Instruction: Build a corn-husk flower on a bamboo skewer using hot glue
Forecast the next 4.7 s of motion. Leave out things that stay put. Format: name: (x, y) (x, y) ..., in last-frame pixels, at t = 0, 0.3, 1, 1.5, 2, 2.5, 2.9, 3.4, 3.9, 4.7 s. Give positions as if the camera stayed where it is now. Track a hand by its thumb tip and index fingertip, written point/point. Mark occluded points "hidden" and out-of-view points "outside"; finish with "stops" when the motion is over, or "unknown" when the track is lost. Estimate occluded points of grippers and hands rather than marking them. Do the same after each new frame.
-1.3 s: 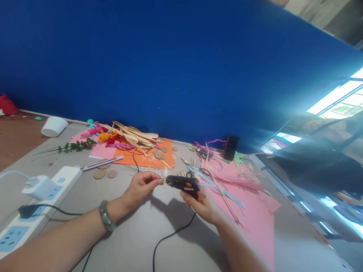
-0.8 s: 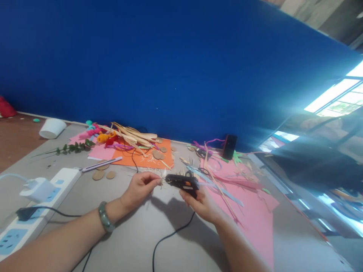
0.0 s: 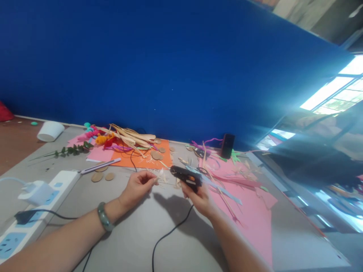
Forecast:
black hot glue gun: (186, 176) (196, 163) (195, 171) (195, 177) stops
small corn-husk flower bud: (158, 178) (155, 175) (159, 179) (164, 187) (164, 189) (166, 186) stops
left hand: (157, 178)/(156, 181) (154, 177)/(153, 179) (158, 179)/(155, 183) (162, 188)/(160, 191) (165, 191)/(162, 194) (166, 189)/(163, 192) (166, 190)/(163, 193) (166, 189)/(164, 192) (168, 191)/(166, 194) (168, 189)/(169, 195)
right hand: (182, 182)/(180, 182) (197, 175)/(197, 165) (178, 185)/(181, 174) (163, 190)/(169, 183) (168, 192)/(167, 187) (169, 186)/(170, 187) (169, 185)/(172, 187) (168, 184)/(170, 184) (169, 183)/(171, 185) (170, 182)/(172, 186)

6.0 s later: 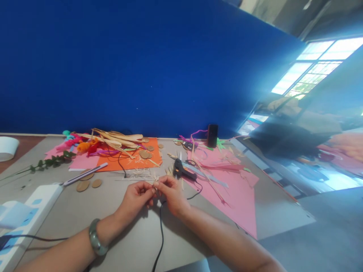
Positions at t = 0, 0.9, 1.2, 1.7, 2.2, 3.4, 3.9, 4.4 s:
small corn-husk flower bud: (155, 181) (155, 180) (157, 180) (157, 180) (165, 171) (176, 162) stops
left hand: (158, 188)/(154, 194) (155, 187)/(154, 191) (156, 188)/(155, 191) (156, 188)/(156, 190) (158, 191)/(159, 186) unknown
right hand: (155, 183)/(159, 186) (154, 186)/(158, 183) (156, 183)/(159, 185) (155, 183)/(159, 185) (164, 173)/(166, 177) (176, 164)/(177, 168) stops

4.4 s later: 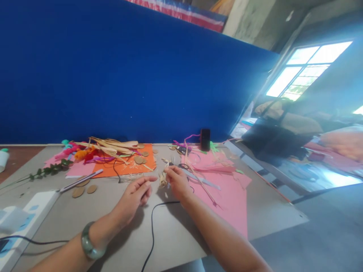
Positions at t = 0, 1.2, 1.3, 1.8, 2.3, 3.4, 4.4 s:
small corn-husk flower bud: (167, 166) (165, 171) (165, 171) (164, 171) (163, 172) (160, 176) (156, 179)
thin skewer stem: hidden (147, 203) (146, 203) (147, 204) (147, 207) (138, 238) (136, 230)
left hand: (152, 181)/(156, 179) (158, 188)/(161, 186) (158, 188)/(161, 187) (157, 188)/(160, 187) (157, 188)/(160, 188) (157, 189)/(158, 187) (154, 186)/(154, 188)
right hand: (166, 168)/(167, 171) (165, 172)/(166, 177) (164, 172)/(166, 176) (163, 173)/(165, 177) (163, 173)/(165, 177) (158, 180)/(162, 181) (154, 184)/(156, 185)

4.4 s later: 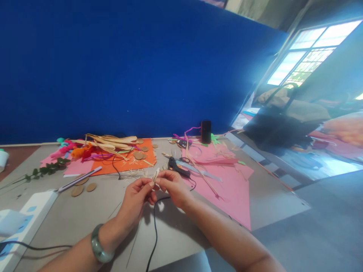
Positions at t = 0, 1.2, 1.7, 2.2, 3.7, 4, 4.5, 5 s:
small corn-husk flower bud: (157, 175) (156, 175) (144, 154) (130, 146) (138, 150) (139, 149) (139, 150) (124, 141)
thin skewer stem: (138, 228) (144, 217) (141, 194) (131, 187) (129, 183) (129, 184) (130, 185) (124, 180)
left hand: (155, 182)/(155, 184) (156, 184)/(156, 188) (143, 163)/(144, 164) (130, 157)/(132, 155) (135, 160)/(137, 160) (136, 161)/(137, 160) (136, 161)/(137, 163) (123, 151)/(123, 152)
right hand: (155, 180)/(157, 181) (156, 178)/(158, 183) (149, 181)/(150, 177) (130, 158)/(134, 151) (134, 157)/(137, 154) (136, 153)/(139, 155) (135, 153)/(140, 156) (152, 142)/(147, 145)

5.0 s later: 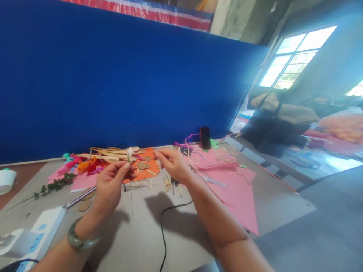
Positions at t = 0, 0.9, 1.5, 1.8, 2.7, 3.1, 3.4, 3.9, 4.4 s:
small corn-husk flower bud: (130, 155) (123, 154) (124, 152) (128, 153) (130, 155) (134, 156) (136, 157) (138, 159) (140, 159)
thin skewer stem: (131, 193) (121, 193) (122, 191) (124, 190) (123, 191) (127, 195) (129, 196) (132, 196) (132, 197)
left hand: (129, 164)/(129, 165) (123, 162)/(122, 163) (124, 161)/(123, 161) (127, 162)/(126, 162) (129, 162)/(128, 163) (133, 165)/(132, 165) (136, 166)/(134, 167) (137, 168)/(136, 169) (139, 169)/(138, 171)
right hand: (155, 154)/(151, 157) (163, 162)/(158, 156) (160, 163)/(157, 159) (156, 176)/(152, 174) (155, 173)/(154, 175) (146, 166)/(147, 162) (145, 166)/(146, 164) stops

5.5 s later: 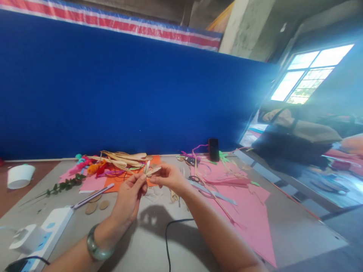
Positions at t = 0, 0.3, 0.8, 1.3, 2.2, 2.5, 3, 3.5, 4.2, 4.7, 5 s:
small corn-husk flower bud: (147, 167) (147, 167) (146, 165) (153, 170) (156, 173) (152, 170) (150, 170) (151, 170) (150, 169) (149, 169) (147, 166)
thin skewer stem: (140, 204) (139, 204) hidden hidden hidden (141, 204) (142, 205) (143, 204) (148, 204) stops
left hand: (146, 175)/(146, 179) (146, 175)/(146, 179) (145, 174)/(145, 175) (150, 178)/(149, 173) (154, 181)/(152, 183) (150, 178)/(149, 180) (149, 178)/(148, 179) stops
right hand: (150, 180)/(150, 174) (149, 175)/(149, 174) (155, 171)/(161, 172) (158, 174)/(160, 178) (158, 172)/(161, 175) (152, 177)/(154, 179) (150, 174)/(154, 177) (151, 174)/(155, 178) (150, 174)/(155, 178) (153, 170)/(155, 171) (185, 162)/(181, 158)

